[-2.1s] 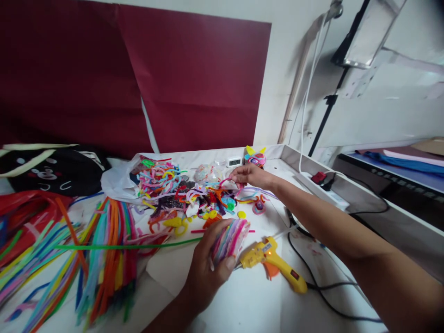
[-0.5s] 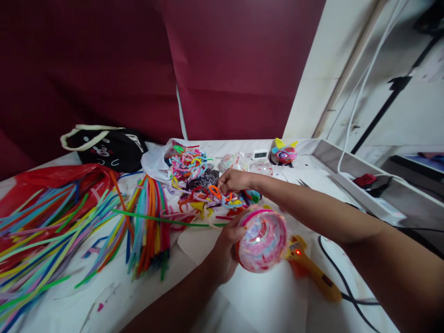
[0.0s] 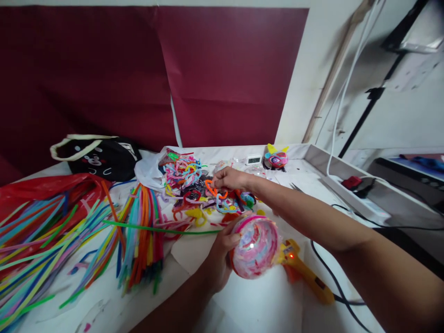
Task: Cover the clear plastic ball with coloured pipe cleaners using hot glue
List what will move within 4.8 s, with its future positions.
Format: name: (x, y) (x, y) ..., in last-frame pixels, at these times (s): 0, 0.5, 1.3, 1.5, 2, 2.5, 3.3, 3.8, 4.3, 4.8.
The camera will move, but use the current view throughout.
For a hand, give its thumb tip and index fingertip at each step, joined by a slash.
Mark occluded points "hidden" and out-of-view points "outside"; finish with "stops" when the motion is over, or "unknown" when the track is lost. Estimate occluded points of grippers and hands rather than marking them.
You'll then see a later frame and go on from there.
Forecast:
clear plastic ball wrapped in pipe cleaners: (255, 246) (244, 233) (249, 219) (244, 219) (238, 227) (231, 234) (261, 239) (244, 251) (237, 259) (247, 274)
short orange pipe cleaner: (210, 187) (236, 175) (251, 186) (248, 186) (242, 188) (258, 172) (258, 198) (254, 206) (248, 200) (252, 216)
left hand: (240, 236)/(252, 216) (232, 222)/(241, 209) (246, 214)/(252, 199) (243, 213)/(248, 201) (238, 219)/(247, 208) (229, 219)/(236, 208) (244, 208)/(253, 221) (227, 225)/(230, 234) (213, 228)/(237, 232) unknown
right hand: (209, 185)/(211, 188) (236, 173)/(242, 175) (255, 184)/(256, 186) (255, 182)/(257, 184) (253, 181)/(256, 184) (266, 167)/(268, 171) (268, 200)/(267, 204) (271, 206)/(267, 206) (272, 205)/(263, 199) (268, 215)/(267, 219)

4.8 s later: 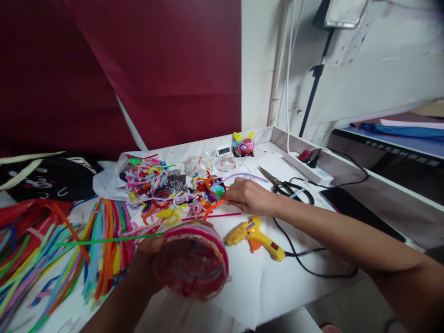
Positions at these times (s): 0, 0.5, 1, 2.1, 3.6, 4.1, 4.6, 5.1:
clear plastic ball wrapped in pipe cleaners: (194, 261) (201, 274) (202, 288) (217, 286) (216, 291) (215, 242) (204, 224) (199, 221)
short orange pipe cleaner: (214, 206) (226, 210) (237, 220) (251, 221) (242, 226) (267, 174) (248, 183) (244, 190)
right hand: (224, 202)/(226, 206) (239, 196)/(233, 197) (252, 205)/(258, 209) (264, 197)/(265, 202) (259, 220)/(251, 219) (282, 188)/(278, 188) (264, 195)/(257, 190) (264, 249)/(267, 243)

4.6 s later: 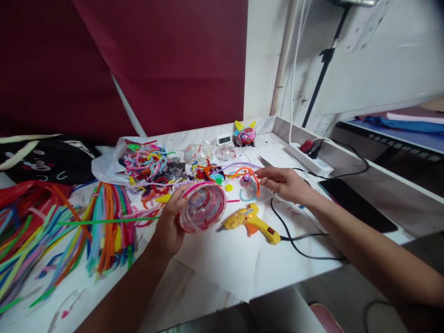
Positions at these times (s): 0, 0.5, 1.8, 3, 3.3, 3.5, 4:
clear plastic ball wrapped in pipe cleaners: (203, 206) (198, 205) (211, 203) (207, 183) stops
yellow hot glue gun: (249, 218) (247, 217) (268, 171) (255, 197) stops
left hand: (188, 198)/(194, 188) (180, 199)/(182, 198) (199, 192)/(203, 188) (213, 187)/(209, 170) stops
right hand: (263, 182)/(256, 177) (259, 233)/(263, 228) (258, 191)/(265, 188) (258, 214)/(256, 198) (259, 216)/(256, 200) (258, 217)/(257, 200) (259, 215)/(254, 202)

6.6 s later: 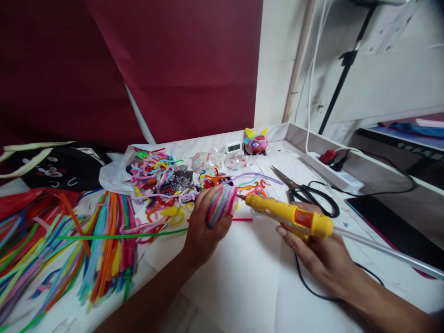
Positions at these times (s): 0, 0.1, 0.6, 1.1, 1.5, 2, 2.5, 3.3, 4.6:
yellow hot glue gun: (289, 216) (289, 216) (288, 227) (289, 228) (289, 219) (289, 213) (289, 213) (287, 214) (281, 229)
right hand: (285, 233)/(280, 225) (284, 236)/(280, 225) (284, 245)/(278, 231) (284, 246)/(279, 228) (286, 237)/(281, 225) (285, 231)/(280, 222) (284, 233)/(281, 223) (284, 232)/(280, 225) (283, 247)/(278, 231)

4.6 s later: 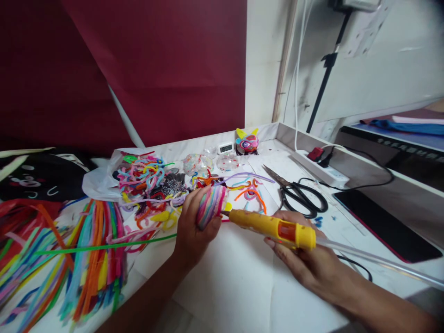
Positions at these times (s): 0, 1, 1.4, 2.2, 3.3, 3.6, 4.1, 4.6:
clear plastic ball wrapped in pipe cleaners: (211, 205) (203, 200) (206, 201) (208, 203) (213, 206) (213, 207) (211, 206) (217, 209)
short orange pipe cleaner: (250, 191) (250, 191) (250, 191) (250, 191) (255, 169) (261, 167) (267, 153) (253, 206)
yellow hot glue gun: (273, 228) (274, 241) (264, 256) (262, 268) stops
left hand: (217, 212)/(211, 188) (208, 206)/(201, 181) (212, 209)/(205, 182) (215, 210)/(207, 184) (219, 215)/(212, 188) (219, 215)/(213, 188) (218, 215)/(212, 188) (223, 220)/(217, 190)
right hand: (276, 245)/(269, 229) (276, 272)/(281, 270) (264, 283)/(268, 284) (325, 190)/(319, 186) (267, 175)/(265, 172) (263, 162)/(270, 161) (263, 164)/(266, 162) (250, 222)/(245, 225)

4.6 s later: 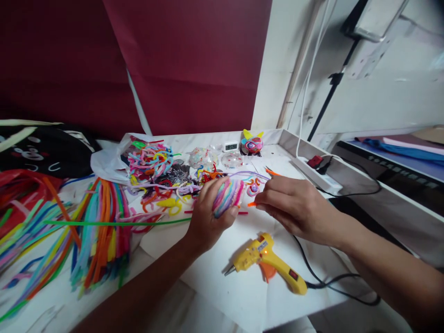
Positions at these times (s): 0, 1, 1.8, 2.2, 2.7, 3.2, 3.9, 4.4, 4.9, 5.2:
clear plastic ball wrapped in pipe cleaners: (228, 196) (234, 201) (235, 203) (235, 203) (231, 200) (228, 198) (229, 198) (232, 200) (235, 203) (235, 204)
short orange pipe cleaner: (262, 196) (257, 210) (265, 209) (268, 209) (265, 209) (258, 221) (262, 203) (256, 204) (250, 209) (249, 209)
left hand: (234, 206)/(229, 180) (241, 212)/(235, 184) (240, 217)/(236, 184) (240, 216)/(235, 184) (239, 211)/(231, 180) (237, 209)/(227, 177) (236, 209)/(231, 179) (239, 213)/(234, 183) (240, 215)/(237, 185) (240, 216)/(239, 186)
right hand: (263, 206)/(256, 210) (254, 214)/(258, 214) (253, 213)/(255, 214) (250, 214)/(255, 214) (242, 215)/(245, 215) (237, 206)/(243, 219) (261, 199)/(259, 208) (262, 209)/(259, 207) (261, 209)/(258, 213) (261, 206)/(260, 213)

